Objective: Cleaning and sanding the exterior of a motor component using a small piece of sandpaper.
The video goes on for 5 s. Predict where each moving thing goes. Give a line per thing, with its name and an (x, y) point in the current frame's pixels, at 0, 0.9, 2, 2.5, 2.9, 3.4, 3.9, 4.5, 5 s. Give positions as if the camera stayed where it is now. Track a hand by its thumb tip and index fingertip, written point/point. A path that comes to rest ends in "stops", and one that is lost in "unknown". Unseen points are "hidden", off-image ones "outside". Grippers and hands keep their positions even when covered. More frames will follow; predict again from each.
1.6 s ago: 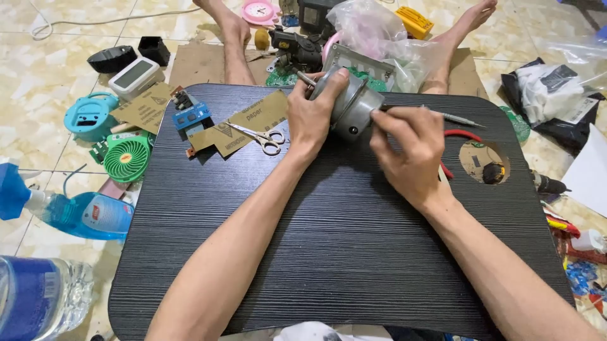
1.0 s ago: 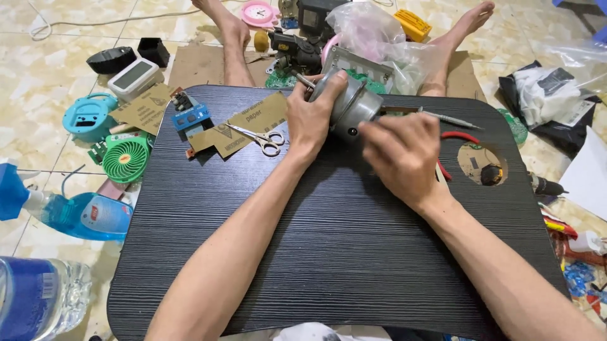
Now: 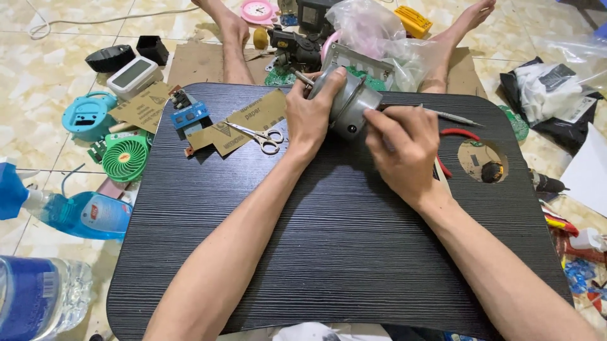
small gray piece of sandpaper: (370, 120) (354, 128) (363, 110) (366, 112) (366, 113) (368, 111) (364, 116) stops
right hand: (372, 122)/(364, 113) (359, 127)/(351, 120) (362, 110)/(359, 103) (364, 112)/(362, 103) (363, 110)/(363, 106) (367, 107)/(365, 103) (365, 112)/(363, 107) (368, 114)/(362, 112) (371, 114)/(363, 109)

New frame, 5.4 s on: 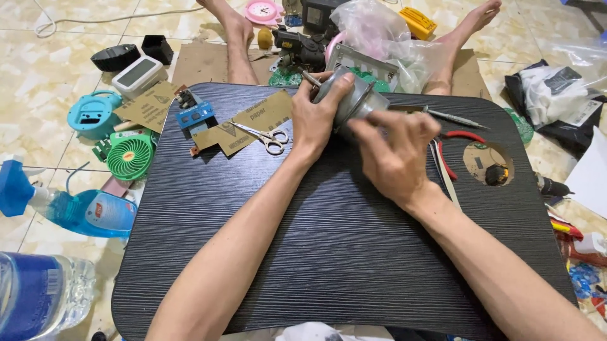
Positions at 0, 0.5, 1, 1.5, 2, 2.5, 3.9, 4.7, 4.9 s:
small gray piece of sandpaper: (353, 131) (358, 127) (360, 128) (371, 130) hidden hidden (374, 123) (374, 127) (373, 132)
right hand: (358, 125)/(350, 122) (363, 122)/(358, 119) (362, 124)/(359, 119) (370, 127)/(368, 124) (354, 160)/(344, 156) (354, 165)/(343, 160) (375, 120)/(371, 113) (373, 126)/(370, 118) (372, 128)/(370, 122)

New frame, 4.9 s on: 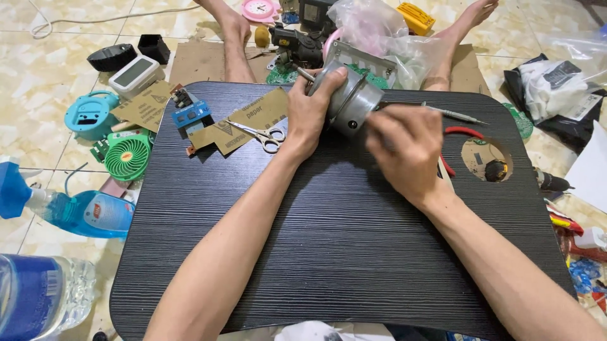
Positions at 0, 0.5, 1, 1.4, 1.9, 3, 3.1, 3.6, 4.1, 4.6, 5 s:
right hand: (370, 123)/(368, 117) (370, 119)/(368, 112) (364, 130)/(358, 124) (373, 120)/(369, 113) (366, 129)/(364, 123) (376, 122)/(371, 114) (369, 129)/(363, 125) (371, 119)/(366, 113) (371, 121)/(365, 113) (360, 128)/(364, 121) (359, 124)/(361, 120)

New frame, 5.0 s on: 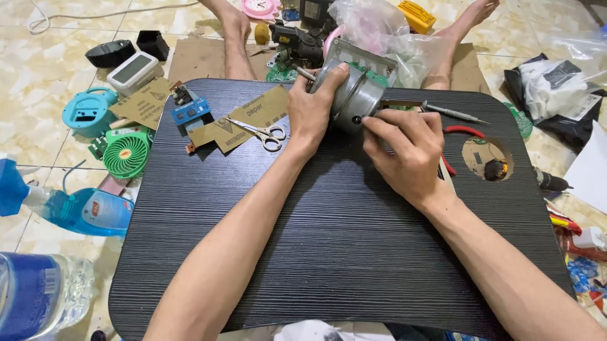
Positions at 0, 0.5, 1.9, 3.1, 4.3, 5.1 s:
small gray piece of sandpaper: (366, 126) (367, 125) (364, 132) (370, 127) (379, 113) (368, 127)
right hand: (361, 124)/(363, 120) (365, 125)/(367, 119) (360, 130)/(364, 127) (364, 123)/(369, 118) (377, 110)/(375, 102) (369, 126)/(364, 119)

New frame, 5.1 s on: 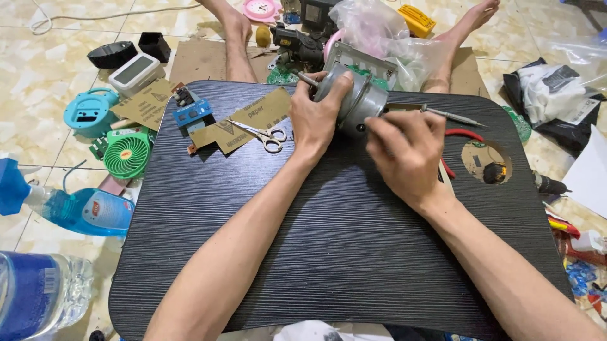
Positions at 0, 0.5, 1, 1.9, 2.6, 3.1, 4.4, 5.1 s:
small gray piece of sandpaper: (370, 129) (378, 122) (386, 114) (386, 115) (381, 116) (376, 125) (378, 114) (384, 110)
right hand: (371, 128)/(366, 121) (381, 121)/(376, 114) (390, 110)/(383, 101) (388, 113)/(382, 106) (384, 116)/(377, 106) (378, 126)/(372, 117) (375, 114)/(374, 104) (384, 110)/(379, 101)

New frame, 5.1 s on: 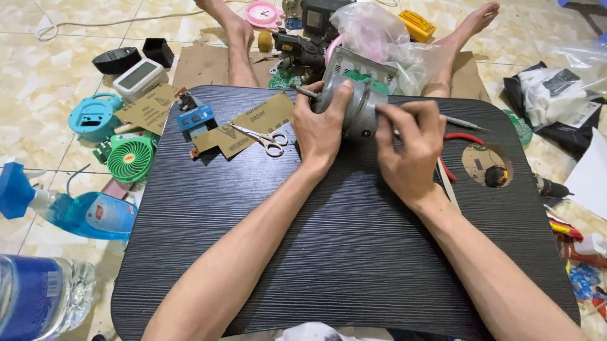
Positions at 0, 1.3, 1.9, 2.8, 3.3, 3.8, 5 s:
small gray piece of sandpaper: (380, 114) (364, 131) (382, 119) (373, 127) (381, 118) (380, 120) (363, 132)
right hand: (381, 114)/(376, 105) (367, 131)/(359, 124) (383, 119)/(379, 110) (377, 132)/(372, 122) (381, 121)/(377, 111) (381, 122)/(375, 114) (366, 133)/(360, 127)

